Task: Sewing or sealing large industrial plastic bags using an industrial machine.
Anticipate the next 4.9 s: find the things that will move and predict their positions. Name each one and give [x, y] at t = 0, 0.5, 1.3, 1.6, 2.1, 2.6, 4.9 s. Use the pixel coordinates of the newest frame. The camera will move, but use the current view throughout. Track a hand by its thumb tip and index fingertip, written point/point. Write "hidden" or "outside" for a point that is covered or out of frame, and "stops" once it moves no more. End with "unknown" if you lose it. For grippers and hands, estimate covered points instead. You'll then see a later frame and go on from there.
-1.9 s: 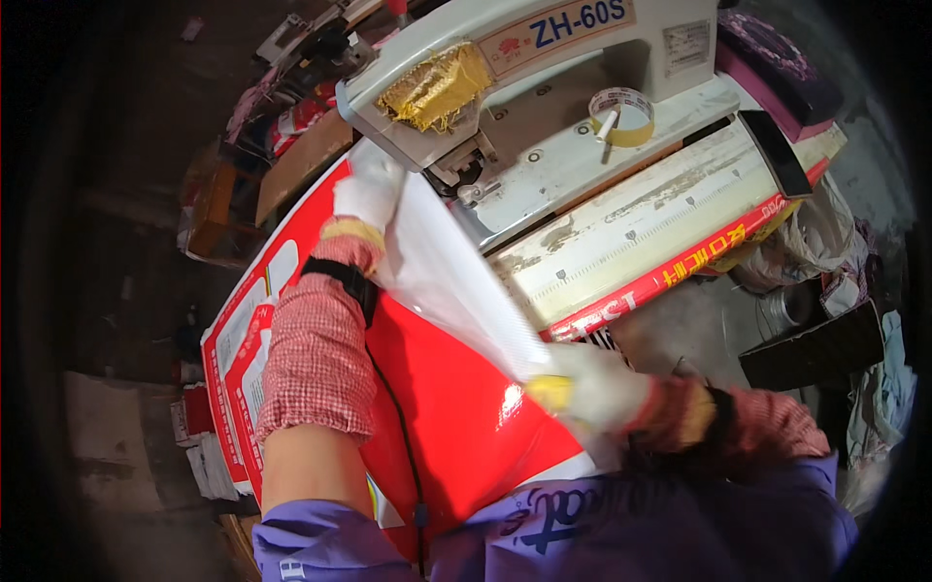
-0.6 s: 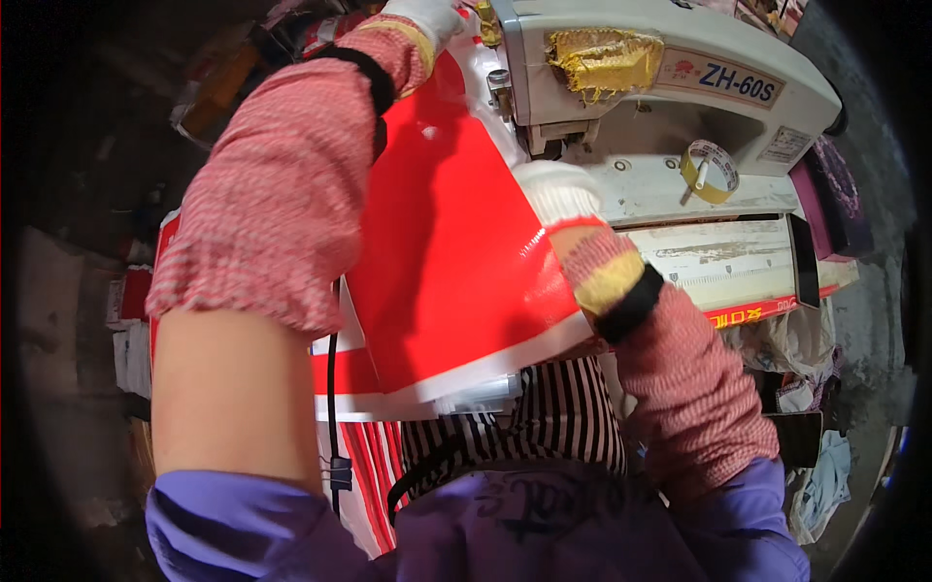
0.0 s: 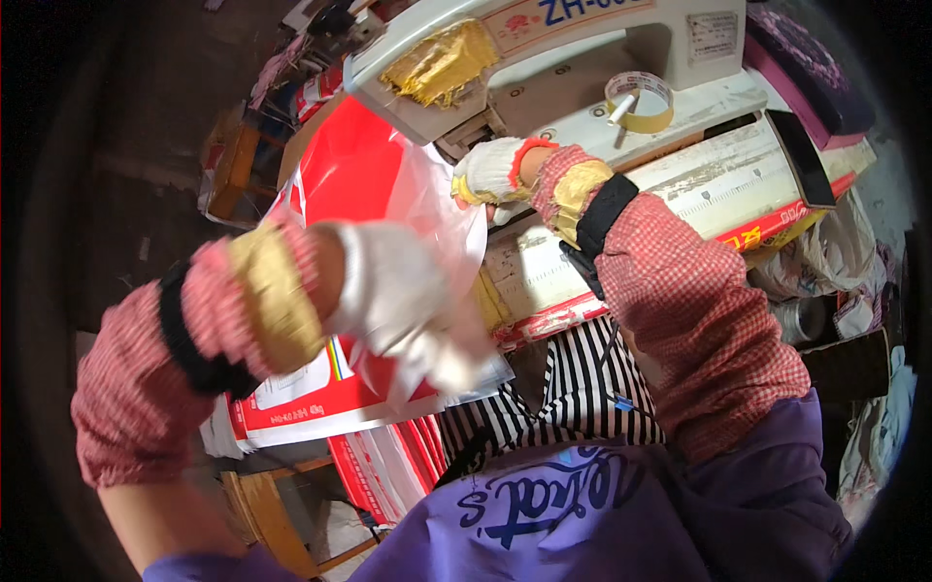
red and white LUXI plastic bag: [371, 204] [384, 292] [339, 262] [328, 272] [356, 309] [358, 326] [311, 273]
left hand: [436, 377]/[408, 340] [495, 204]/[492, 223] [372, 476]/[365, 445] [336, 440]/[308, 411] [509, 483]/[517, 468] [525, 477]/[518, 463] [477, 461]/[474, 451]
right hand: [468, 202]/[467, 205] [466, 210]/[471, 206] [471, 207]/[471, 197] [466, 216]/[464, 209] [499, 414]/[490, 403] [484, 260]/[498, 215] [457, 246]/[462, 248]

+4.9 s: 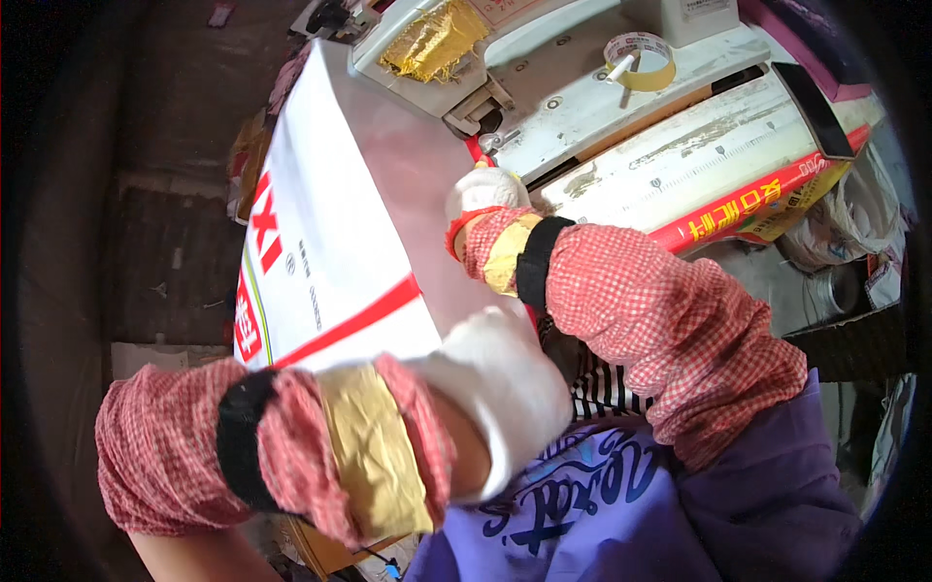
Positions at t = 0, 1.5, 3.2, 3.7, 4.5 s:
red and white LUXI plastic bag: [335, 247] [295, 190] [347, 488] [421, 473] [378, 451]
left hand: [499, 427]/[498, 418] [436, 158]/[435, 159] [422, 567]/[425, 558] [531, 532]/[538, 535] [440, 511]/[427, 514]
right hand: [482, 219]/[487, 221] [463, 201]/[468, 161] [376, 394]/[372, 382] [406, 397]/[419, 390] [367, 443]/[367, 451]

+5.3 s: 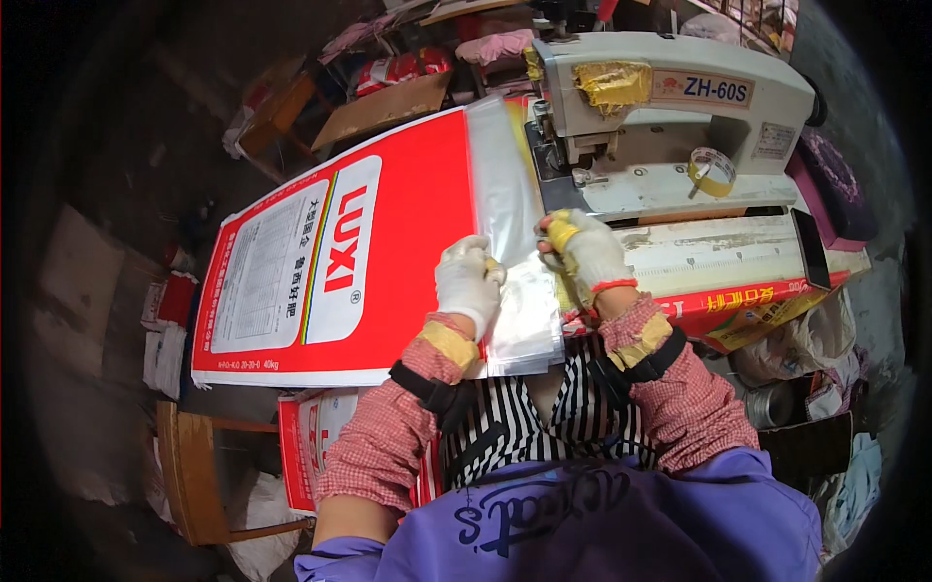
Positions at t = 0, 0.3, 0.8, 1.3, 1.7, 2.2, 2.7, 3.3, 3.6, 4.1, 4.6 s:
red and white LUXI plastic bag: [342, 262] [345, 250] [314, 271] [318, 275] [351, 263] [377, 313] [383, 274] [411, 257] [424, 260] [403, 255] [427, 338]
left hand: [495, 266]/[484, 250] [472, 243]/[474, 247] [371, 225]/[374, 232] [381, 373]/[381, 368] [410, 410]/[411, 402] [438, 135]/[442, 128] [426, 34]/[431, 24] outside/[442, 2] [477, 9]/[457, 11] [401, 3]/[403, 4] [484, 124]/[481, 122]
right hand: [547, 227]/[541, 229] [493, 262]/[503, 257] [500, 265]/[506, 246] [430, 207]/[418, 214] [459, 154]/[440, 152] [426, 267]/[410, 252] [354, 382]/[325, 365] [618, 233]/[647, 201] [549, 271]/[552, 230] [565, 242]/[572, 247] [512, 323]/[511, 308]

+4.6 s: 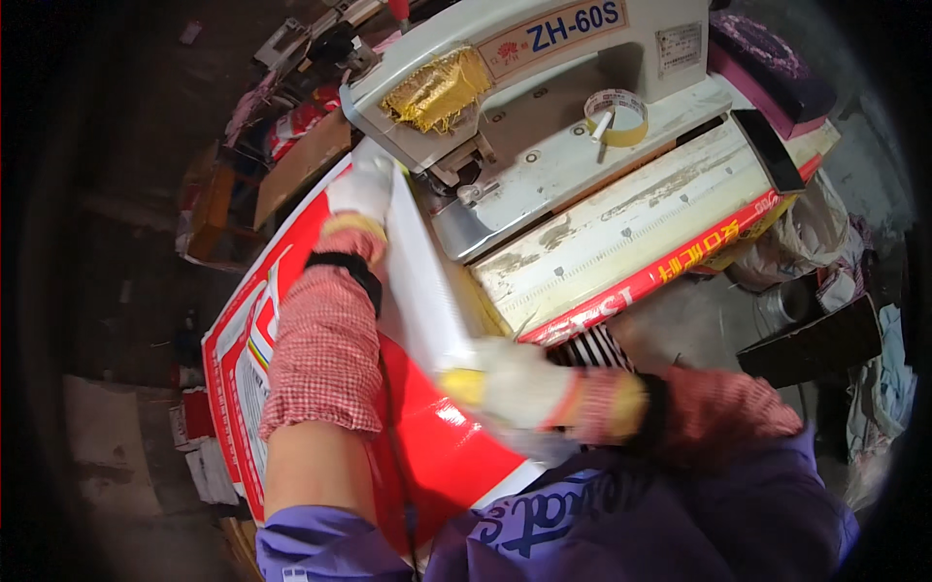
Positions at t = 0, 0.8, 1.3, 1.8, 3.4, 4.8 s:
red and white LUXI plastic bag: [408, 393] [424, 368] [423, 370] [414, 311] [378, 270] [357, 247]
left hand: [379, 167]/[378, 165] [438, 179]/[444, 173] [429, 178]/[421, 171] [364, 160]/[377, 150] [400, 473]/[384, 456] [441, 448]/[425, 419]
right hand: [457, 383]/[454, 364] [587, 366]/[578, 325] [582, 352]/[570, 316] [476, 221]/[473, 220] [480, 240]/[486, 245] [471, 248]/[481, 222]

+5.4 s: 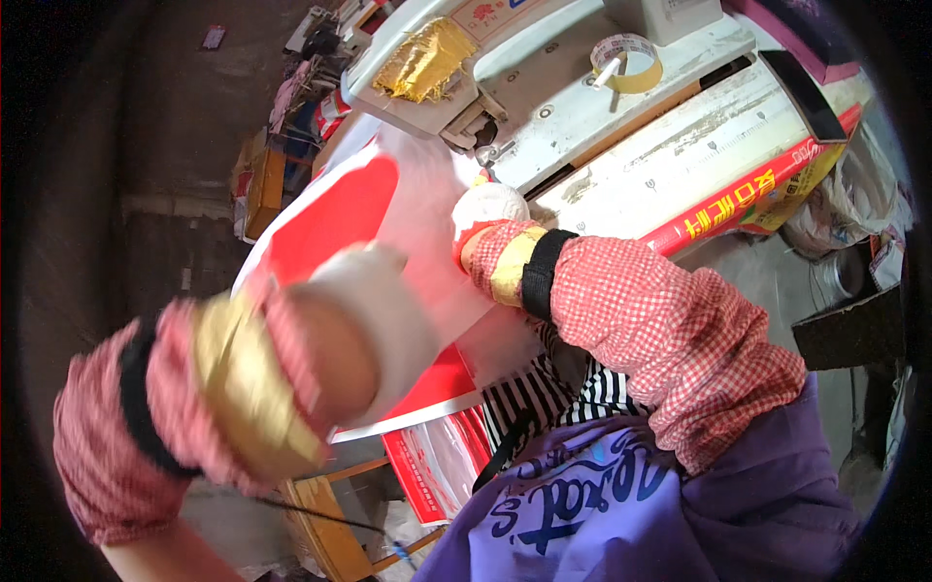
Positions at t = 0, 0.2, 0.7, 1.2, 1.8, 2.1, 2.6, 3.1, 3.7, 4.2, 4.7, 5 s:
red and white LUXI plastic bag: [371, 226] [370, 260] [356, 242] [384, 265] [324, 203] [304, 223] [319, 309] [343, 381] [416, 492] [437, 475] [362, 470] [362, 470]
left hand: [397, 388]/[404, 353] [484, 399]/[490, 370] [512, 384]/[515, 375] [382, 237]/[401, 214] [446, 186]/[448, 186] [376, 235]/[378, 231] [297, 415]/[305, 400] [352, 474]/[362, 457] [529, 531]/[533, 526] [535, 527]/[541, 526] [507, 536]/[495, 545] [405, 436]/[388, 427]
right hand: [502, 223]/[512, 211] [481, 229]/[492, 222] [470, 244]/[469, 236] [491, 214]/[493, 217] [469, 206]/[469, 198] [438, 229]/[426, 178] [329, 410]/[346, 417] [427, 186]/[405, 231] [456, 380]/[463, 365] [464, 390]/[469, 380] [315, 521]/[324, 548] [364, 556]/[326, 577]

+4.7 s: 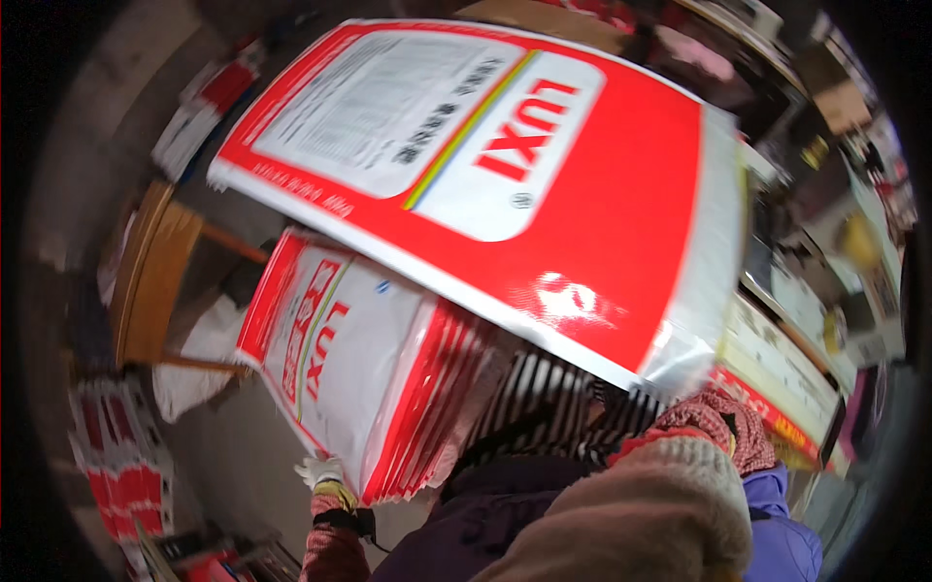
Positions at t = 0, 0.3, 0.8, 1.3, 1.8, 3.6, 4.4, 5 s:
red and white LUXI plastic bag: [481, 153] [481, 153] [457, 145] [429, 125] [424, 166] [505, 211] [443, 215] [499, 300]
left hand: [325, 474]/[303, 472] [424, 339]/[409, 307] [655, 270]/[652, 258] [639, 173]/[633, 163] [545, 426]/[555, 411] [785, 38]/[764, 17] [729, 40]/[732, 30] [712, 171]/[714, 175]

